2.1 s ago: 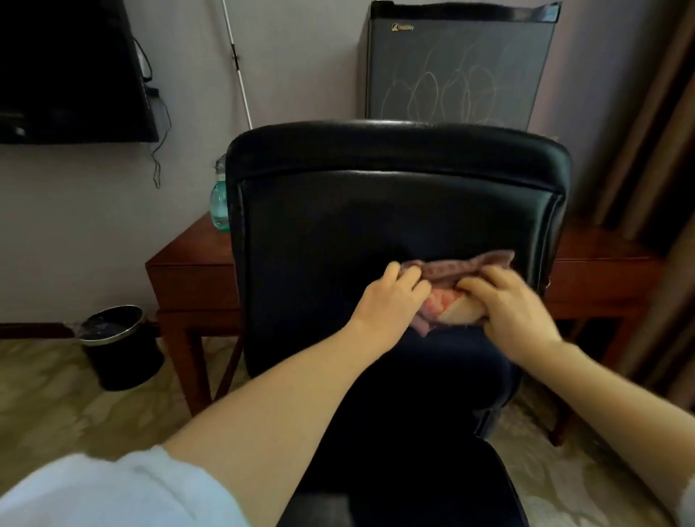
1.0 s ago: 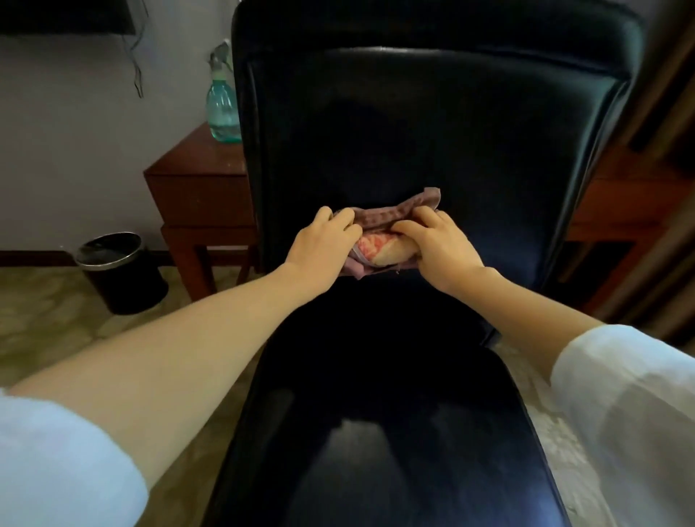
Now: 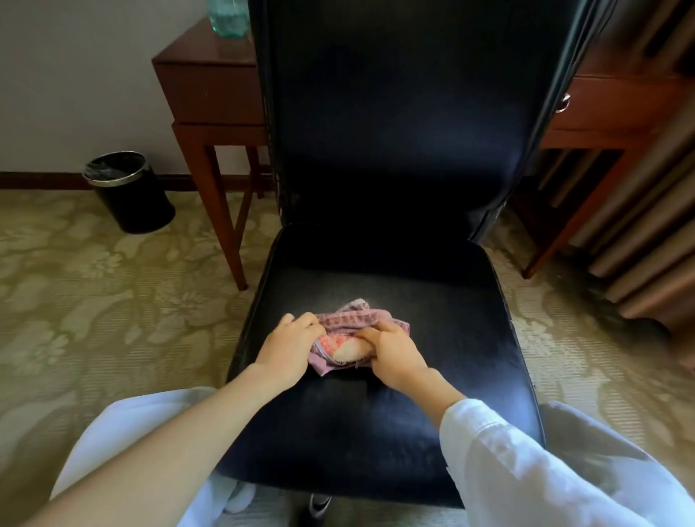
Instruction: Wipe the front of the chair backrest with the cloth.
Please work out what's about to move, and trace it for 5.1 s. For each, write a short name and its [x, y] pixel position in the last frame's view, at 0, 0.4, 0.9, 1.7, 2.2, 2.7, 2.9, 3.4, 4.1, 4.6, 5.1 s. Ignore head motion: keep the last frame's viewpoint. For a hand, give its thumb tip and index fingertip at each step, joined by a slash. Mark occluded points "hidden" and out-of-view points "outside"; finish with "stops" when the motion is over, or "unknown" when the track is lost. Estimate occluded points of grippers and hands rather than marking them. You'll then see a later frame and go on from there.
pink patterned cleaning cloth: [349, 338] [359, 408] [406, 460] [313, 440] [349, 462] [372, 505] [344, 484] [305, 419] [246, 309] [260, 324] [358, 430]
black leather swivel chair: [386, 217] [386, 217] [368, 226] [345, 233] [331, 241] [305, 247] [306, 248] [308, 253] [316, 250] stops
left hand: [308, 347]/[325, 326] [326, 428]/[335, 391] [385, 498]/[379, 455] [274, 468]/[286, 423] [313, 504]/[323, 454] outside/[342, 479] [310, 511]/[317, 455] [277, 449]/[280, 397] [211, 330]/[218, 296] [231, 352]/[233, 318] [328, 509]/[326, 453]
right hand: [372, 351]/[353, 329] [380, 428]/[362, 396] [426, 475]/[406, 443] [335, 441]/[313, 411] [374, 471]/[351, 444] outside/[369, 492] [368, 503]/[345, 472] [338, 430]/[308, 403] [271, 302]/[252, 283] [286, 326]/[264, 309] [397, 442]/[363, 419]

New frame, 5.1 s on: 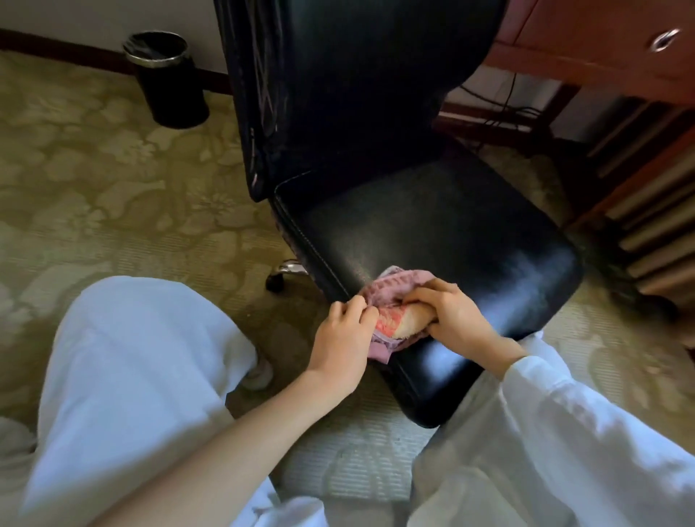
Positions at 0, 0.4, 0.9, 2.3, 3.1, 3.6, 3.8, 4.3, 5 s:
pink patterned cleaning cloth: [396, 312] [437, 364] [376, 304] [304, 224] [407, 355] [405, 349] [401, 343] [349, 279] [287, 199]
left hand: [361, 368]/[365, 325] [398, 435]/[406, 398] [346, 328]/[351, 287] [297, 269]/[281, 234] [389, 394]/[381, 349] [383, 393]/[379, 356] [377, 391]/[377, 352] [327, 309]/[324, 275] [269, 218]/[266, 203]
right hand: [429, 329]/[401, 305] [471, 371]/[442, 355] [409, 312]/[379, 290] [327, 224]/[304, 204] [444, 365]/[411, 336] [428, 360]/[408, 334] [428, 354]/[406, 329] [378, 290]/[356, 266] [303, 199]/[287, 180]

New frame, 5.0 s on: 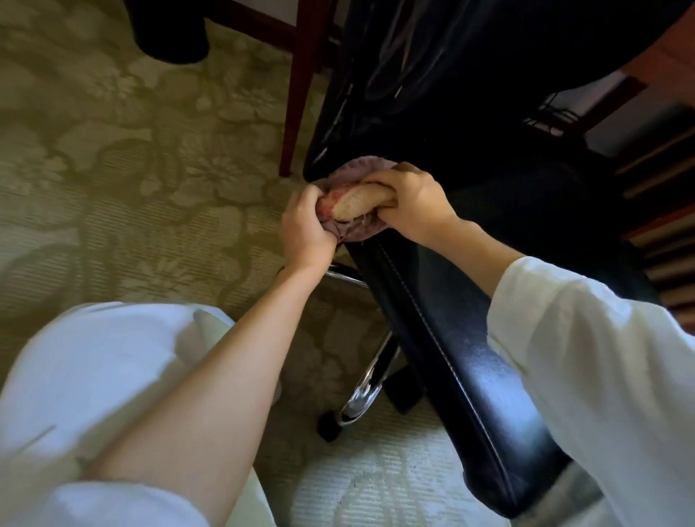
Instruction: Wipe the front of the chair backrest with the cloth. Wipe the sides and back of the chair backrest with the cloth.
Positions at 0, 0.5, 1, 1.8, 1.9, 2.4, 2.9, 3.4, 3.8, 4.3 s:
pink patterned cleaning cloth: [355, 200] [430, 331] [516, 493] [470, 379] [455, 348] [368, 208] [356, 188] [387, 265] [458, 355] [529, 421]
black leather swivel chair: [445, 147] [445, 147] [445, 147] [445, 147] [445, 147] [445, 147] [445, 147] [457, 143] [463, 153] [439, 162]
left hand: [324, 221]/[324, 199] [409, 369]/[397, 343] outside/[488, 499] [439, 407]/[439, 375] [416, 369]/[421, 340] [332, 226]/[336, 196] [324, 200]/[326, 175] [351, 297]/[355, 260] [425, 381]/[425, 328] [493, 448]/[501, 392]
right hand: [380, 205]/[361, 174] [462, 358]/[435, 323] [557, 518]/[528, 497] [502, 400]/[479, 361] [489, 371]/[467, 330] [398, 222]/[383, 185] [383, 197]/[368, 166] [416, 284]/[395, 250] [484, 381]/[460, 343] [547, 429]/[530, 391]

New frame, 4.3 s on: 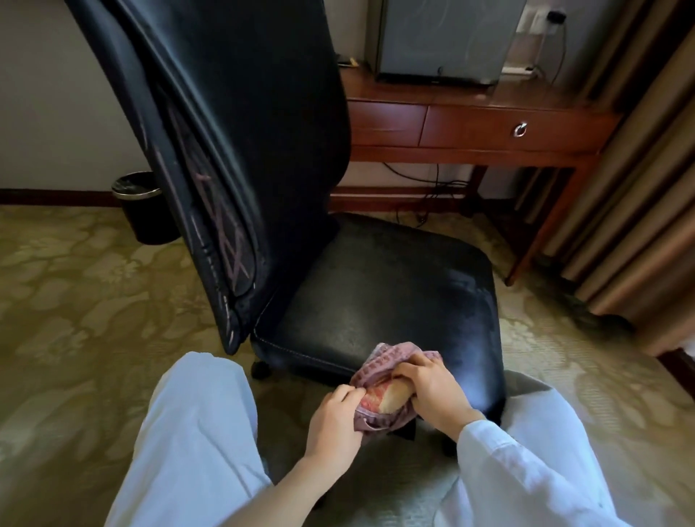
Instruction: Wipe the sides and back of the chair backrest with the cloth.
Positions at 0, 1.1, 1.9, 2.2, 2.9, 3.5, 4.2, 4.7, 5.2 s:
pink patterned cleaning cloth: [387, 389] [142, 69] [213, 195] [193, 157] [173, 146] [199, 217] [136, 71] [206, 221] [219, 269]
black leather swivel chair: [304, 250] [298, 215] stops
left hand: [368, 417]/[364, 375] [62, 73]/[68, 13] [178, 230]/[181, 189] [154, 172]/[151, 128] [131, 160]/[135, 122] [160, 237]/[173, 195] [87, 82]/[90, 28] [167, 247]/[178, 199] [190, 286]/[202, 251]
right hand: [398, 390]/[382, 368] [185, 56]/[157, 20] [246, 208]/[223, 181] [227, 162]/[210, 123] [207, 151]/[193, 117] [233, 243]/[223, 203] [178, 83]/[156, 34] [227, 231]/[219, 205] [241, 293]/[233, 259]

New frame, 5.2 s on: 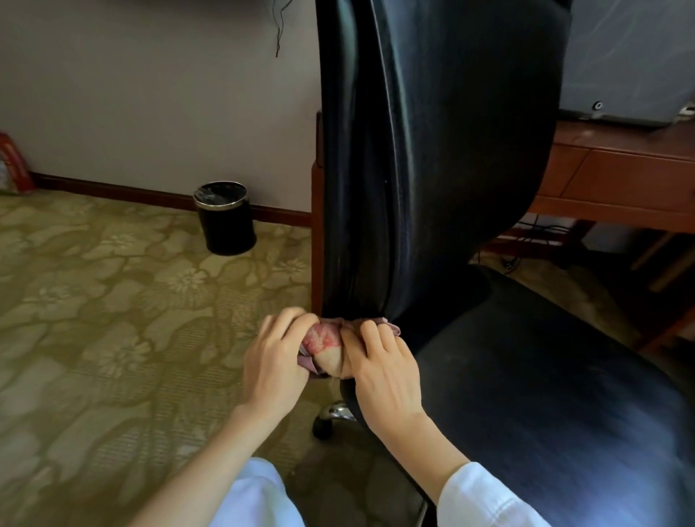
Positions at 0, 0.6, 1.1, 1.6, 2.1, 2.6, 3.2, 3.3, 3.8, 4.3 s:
pink patterned cleaning cloth: [332, 347] [324, 183] [324, 318] [325, 351] [323, 361] [322, 259] [315, 316] [315, 328] [322, 346] [320, 318]
left hand: [293, 364]/[315, 322] [270, 181]/[286, 126] [304, 335]/[298, 295] [312, 366]/[309, 333] [310, 371]/[308, 353] [291, 255]/[299, 225] [298, 326]/[295, 296] [303, 343]/[297, 312] [313, 350]/[312, 330] [305, 326]/[310, 302]
right hand: [355, 382]/[351, 337] [369, 178]/[359, 154] [340, 316]/[336, 306] [335, 352]/[329, 338] [331, 380]/[328, 364] [353, 262]/[345, 254] [340, 308]/[341, 314] [333, 318]/[337, 325] [338, 350]/[337, 351] [348, 339]/[344, 329]

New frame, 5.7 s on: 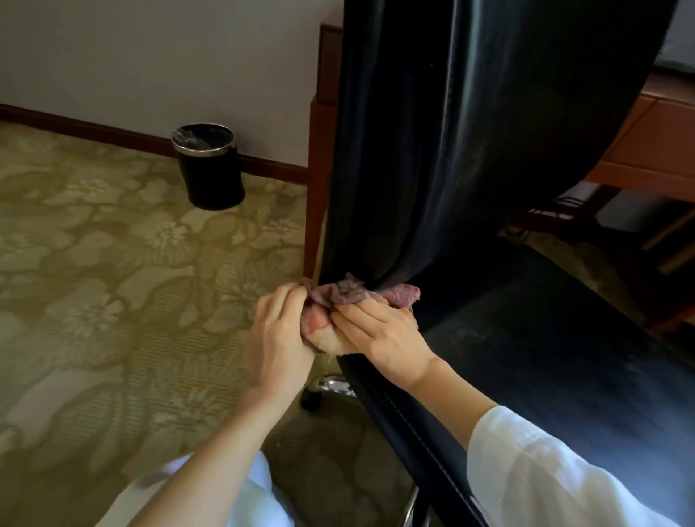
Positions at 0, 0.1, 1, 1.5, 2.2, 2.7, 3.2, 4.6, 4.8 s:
pink patterned cleaning cloth: [338, 315] [338, 318] [368, 368] [430, 482] outside outside outside outside outside
black leather swivel chair: [462, 250] [462, 250] [458, 272] [459, 295] [489, 363] [493, 365] [520, 380] outside outside
left hand: [310, 331]/[308, 295] [309, 338]/[309, 298] [339, 408]/[339, 363] [404, 525]/[404, 465] outside outside outside outside outside
right hand: [348, 320]/[337, 305] [353, 325]/[341, 307] [384, 385]/[363, 360] [456, 510]/[424, 474] outside outside outside outside outside

